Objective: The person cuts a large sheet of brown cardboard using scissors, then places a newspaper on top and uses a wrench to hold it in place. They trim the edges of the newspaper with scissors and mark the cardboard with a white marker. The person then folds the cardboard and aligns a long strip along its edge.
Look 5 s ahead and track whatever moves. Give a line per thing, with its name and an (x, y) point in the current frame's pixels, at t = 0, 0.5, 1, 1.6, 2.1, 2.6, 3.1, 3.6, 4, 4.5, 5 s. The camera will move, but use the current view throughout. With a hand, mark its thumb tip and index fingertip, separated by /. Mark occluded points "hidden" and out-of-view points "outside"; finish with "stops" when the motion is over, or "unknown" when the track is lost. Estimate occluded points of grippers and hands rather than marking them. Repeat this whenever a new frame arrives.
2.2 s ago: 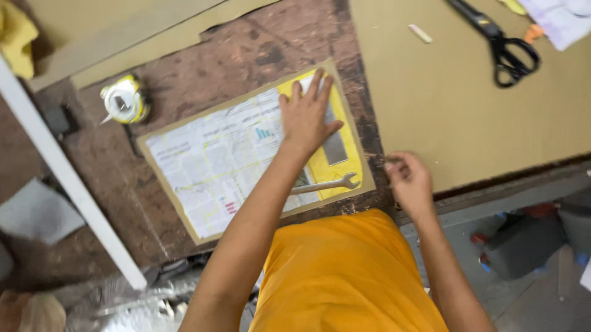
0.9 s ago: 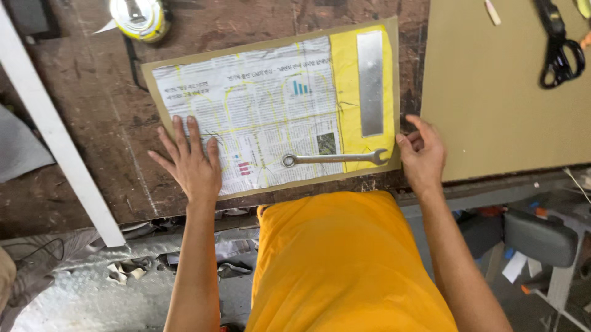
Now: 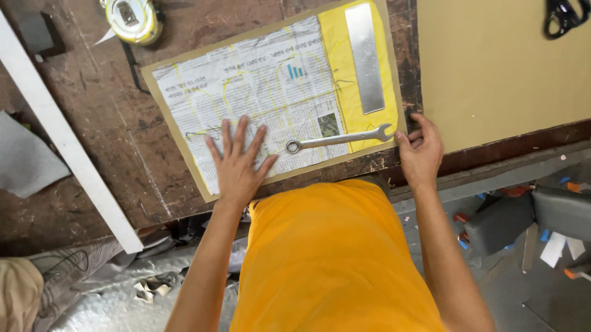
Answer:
black tailor scissors: (561, 13) (561, 13) (561, 13) (561, 13) outside (480, 137) (407, 196) (407, 192) (408, 191) (409, 189) (411, 185)
left hand: (276, 154)/(264, 123) (324, 121)/(332, 100) (428, 111)/(438, 88) (414, 112)/(424, 89) (410, 116)/(424, 97) (408, 122)/(421, 107) (403, 125)/(419, 110) stops
right hand: (398, 133)/(413, 113) (521, 93)/(535, 76) outside outside (571, 33)/(586, 12) (473, 173)/(460, 163) (410, 230)/(394, 216) (405, 226)/(393, 211) (406, 224)/(394, 209) (404, 221)/(397, 207) (404, 219)/(400, 205)

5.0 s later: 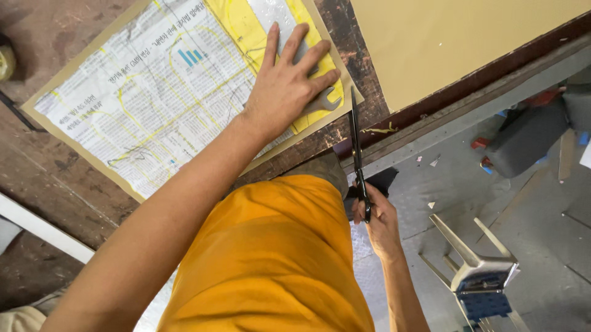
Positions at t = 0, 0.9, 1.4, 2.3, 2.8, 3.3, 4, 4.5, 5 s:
black tailor scissors: (358, 163) (361, 158) (364, 152) (373, 148) (398, 204) (359, 181) (355, 170) (357, 165) (356, 162)
left hand: (322, 104)/(335, 75) (313, 94)/(330, 77) (312, 98)/(330, 79) (312, 103)/(331, 78) (358, 188)/(381, 163) (329, 119)/(335, 91) (328, 120)/(336, 88) (327, 122)/(335, 88) (326, 124)/(332, 87)
right hand: (359, 204)/(355, 187) (366, 202)/(363, 179) (373, 193)/(369, 173) (380, 194)/(377, 174) (399, 249)/(387, 227) (366, 221)/(357, 201) (358, 210)/(352, 192) (360, 207)/(355, 190) (360, 205)/(356, 187)

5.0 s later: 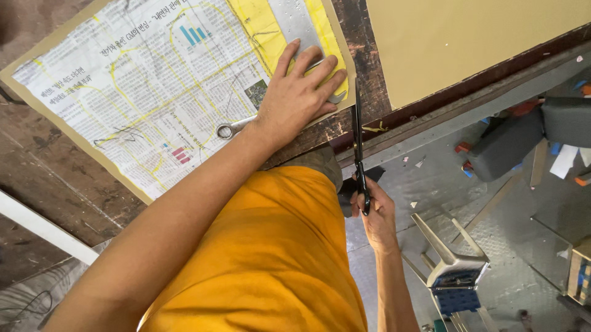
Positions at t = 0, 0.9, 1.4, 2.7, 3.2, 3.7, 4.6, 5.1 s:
black tailor scissors: (358, 153) (360, 145) (363, 139) (415, 182) (405, 170) (412, 161) (375, 76) (352, 44)
silver combination wrench: (247, 124) (247, 124) (247, 124) (303, 127) (288, 117) (256, 128) (273, 111) (273, 111)
left hand: (331, 112)/(341, 72) (326, 115)/(337, 76) (325, 117)/(335, 77) (355, 189)/(379, 161) (349, 162)/(361, 143) (327, 120)/(329, 110) outside outside
right hand: (359, 197)/(355, 180) (362, 189)/(357, 173) (368, 184)/(364, 168) (412, 230)/(399, 207) (404, 218)/(391, 199) (413, 204)/(399, 186) (386, 126)/(376, 113) (372, 83)/(362, 75)

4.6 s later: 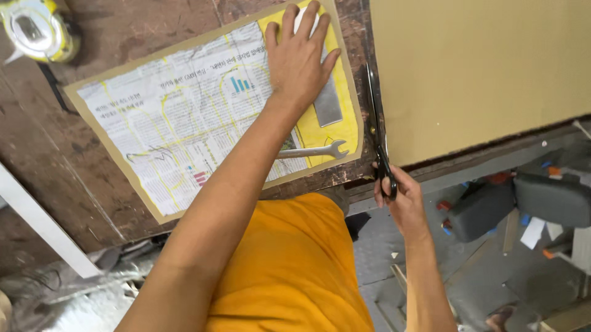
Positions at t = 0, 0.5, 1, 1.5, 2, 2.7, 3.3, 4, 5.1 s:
black tailor scissors: (378, 138) (361, 108) (360, 103) (358, 107) (357, 102) (357, 101) (358, 94) (362, 88) (363, 69)
left hand: (336, 54)/(324, 17) (326, 54)/(316, 22) (322, 56)/(313, 29) (320, 57)/(310, 27) (322, 57)/(304, 22) stops
right hand: (383, 181)/(375, 167) (377, 146)/(367, 135) (377, 145)/(368, 133) (373, 148)/(366, 136) (372, 147)/(366, 133) (374, 144)/(368, 129) (375, 140)/(370, 126) (381, 129)/(375, 117) (391, 108)/(384, 97)

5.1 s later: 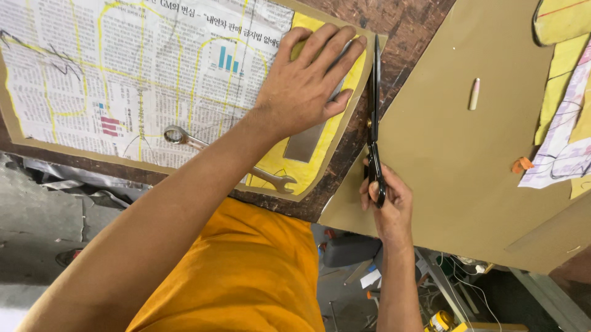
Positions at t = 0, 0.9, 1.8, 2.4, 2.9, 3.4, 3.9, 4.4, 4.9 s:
black tailor scissors: (372, 132) (425, 151) (445, 200) (442, 188) stops
small white marking crayon: (474, 94) (474, 94) (474, 94) (474, 94) (474, 94) (474, 94) (474, 94) (489, 96) (379, 58)
left hand: (344, 93)/(354, 43) (347, 98)/(356, 44) (290, 118)/(300, 71) (206, 104)/(198, 47) (8, 74)/outside (126, 137)/(105, 91) (163, 117)/(156, 88) (336, 121)/(357, 48) (335, 117)/(355, 42)
right hand: (371, 185)/(368, 164) (409, 202)/(403, 181) (404, 233)/(430, 227) (307, 180)/(327, 153) (287, 203)/(302, 176) (289, 204)/(305, 178) (333, 205)/(348, 185) (485, 114)/(519, 106) (384, 58)/(390, 46)

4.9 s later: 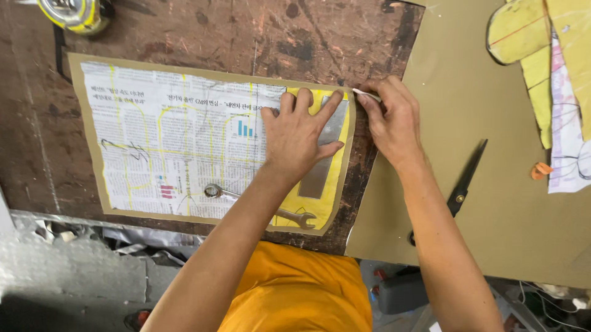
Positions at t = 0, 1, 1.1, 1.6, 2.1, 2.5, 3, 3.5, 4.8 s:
small white marking crayon: (367, 95) (358, 91) (360, 86) (336, 88) (329, 91) (327, 89) (326, 81) (327, 68) (260, 74)
left hand: (338, 147)/(338, 92) (336, 146)/(335, 91) (335, 146)/(334, 91) (307, 122)/(305, 94) (303, 121)/(304, 92) (302, 121)/(302, 92) (297, 121)/(301, 92) (258, 118)/(241, 87) (252, 120)/(228, 83)
right hand: (363, 98)/(365, 89) (351, 89)/(351, 81) (354, 86)/(353, 79) (332, 92)/(329, 83) (322, 88)/(320, 81) (321, 86)/(319, 80) (322, 80)/(320, 74) (317, 68)/(315, 64) (245, 72)/(242, 66)

